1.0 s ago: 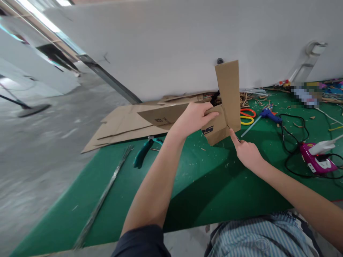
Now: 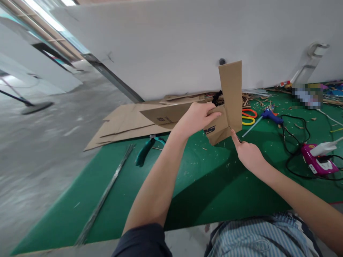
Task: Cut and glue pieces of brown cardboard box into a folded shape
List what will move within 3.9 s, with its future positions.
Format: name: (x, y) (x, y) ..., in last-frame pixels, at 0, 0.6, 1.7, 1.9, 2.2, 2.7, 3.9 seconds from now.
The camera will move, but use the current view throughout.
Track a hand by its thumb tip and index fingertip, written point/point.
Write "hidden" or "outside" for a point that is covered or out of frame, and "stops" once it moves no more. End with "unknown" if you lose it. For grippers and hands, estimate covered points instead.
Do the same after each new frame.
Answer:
folded brown cardboard piece: (219, 116) (213, 113) (211, 105) (211, 104) (213, 108) (212, 110) (214, 124)
utility knife: (231, 130) (230, 129) (254, 119) (233, 121) (222, 123) (223, 127) (245, 102)
left hand: (219, 114)/(208, 118) (207, 107)/(200, 113) unknown
right hand: (245, 149)/(232, 132) (246, 147)/(230, 129) (246, 125)/(247, 115) (232, 133)/(233, 126) (230, 133)/(229, 125) (237, 127)/(230, 123) (245, 112)/(252, 117)

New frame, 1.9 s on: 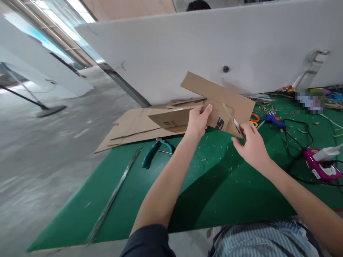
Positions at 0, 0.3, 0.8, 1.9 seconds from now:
folded brown cardboard piece: (215, 109) (217, 113) (217, 115) (219, 128)
utility knife: (237, 125) (226, 127) (227, 131) (248, 107)
left hand: (213, 105)/(211, 111) (221, 110)/(218, 116) (219, 112)/(220, 115) (223, 120)/(224, 111)
right hand: (236, 137)/(236, 130) (234, 136)/(233, 128) (240, 131)/(233, 127) (249, 117)/(255, 122)

